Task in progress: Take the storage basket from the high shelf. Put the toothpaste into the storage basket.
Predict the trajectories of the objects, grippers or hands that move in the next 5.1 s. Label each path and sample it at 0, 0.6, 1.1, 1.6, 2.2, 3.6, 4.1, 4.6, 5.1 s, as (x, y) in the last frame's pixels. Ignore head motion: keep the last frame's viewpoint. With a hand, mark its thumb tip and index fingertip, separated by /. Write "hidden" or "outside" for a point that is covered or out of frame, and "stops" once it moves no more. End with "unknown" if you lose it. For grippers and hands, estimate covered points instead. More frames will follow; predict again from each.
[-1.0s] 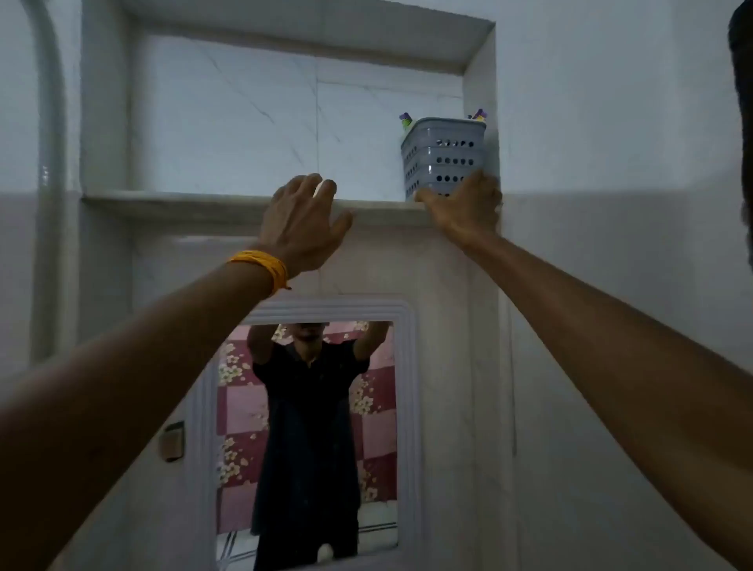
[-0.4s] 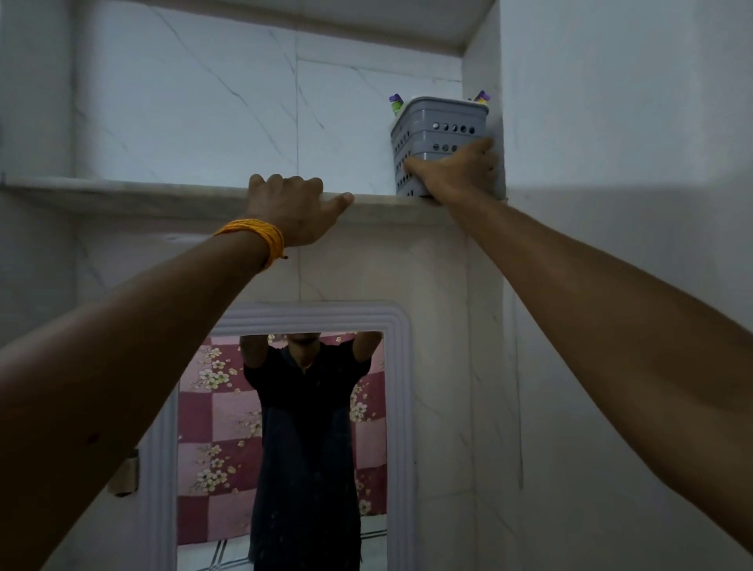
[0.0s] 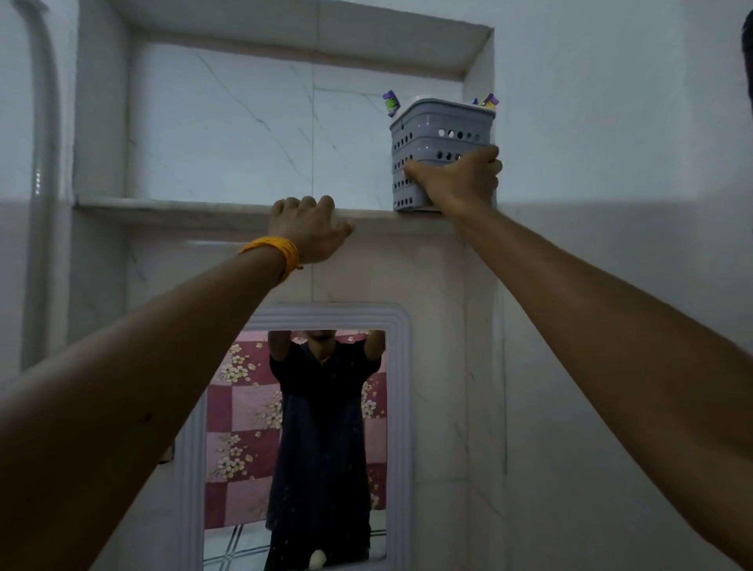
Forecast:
gray perforated storage basket: (441, 154) (423, 416) outside outside outside outside outside outside outside
left hand: (351, 223)/(326, 212) (300, 433)/(291, 412) outside outside outside outside outside outside outside
right hand: (405, 165)/(477, 154) (386, 444)/(458, 390) outside outside outside outside outside outside outside

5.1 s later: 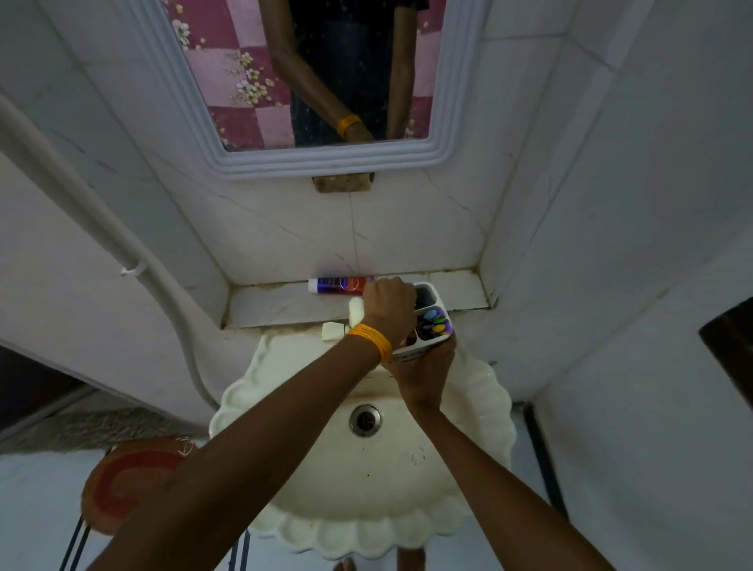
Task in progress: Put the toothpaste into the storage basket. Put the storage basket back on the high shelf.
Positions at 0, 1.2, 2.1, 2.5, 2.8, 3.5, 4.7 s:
gray perforated storage basket: (424, 324) (413, 324) (412, 324) (414, 328) (413, 328) (423, 307) hidden
purple and red toothpaste tube with white cap: (341, 285) (334, 286) (417, 287) (419, 297) (420, 296) (429, 277) hidden
left hand: (408, 304)/(400, 298) (328, 280)/(322, 267) (402, 284)/(420, 275) (407, 298)/(418, 295) (413, 302)/(420, 287) (352, 245)/(342, 240) unknown
right hand: (377, 351)/(437, 327) (377, 350)/(437, 323) (375, 359)/(434, 328) (376, 357)/(437, 326) (376, 355)/(434, 327) (385, 333)/(446, 305) unknown

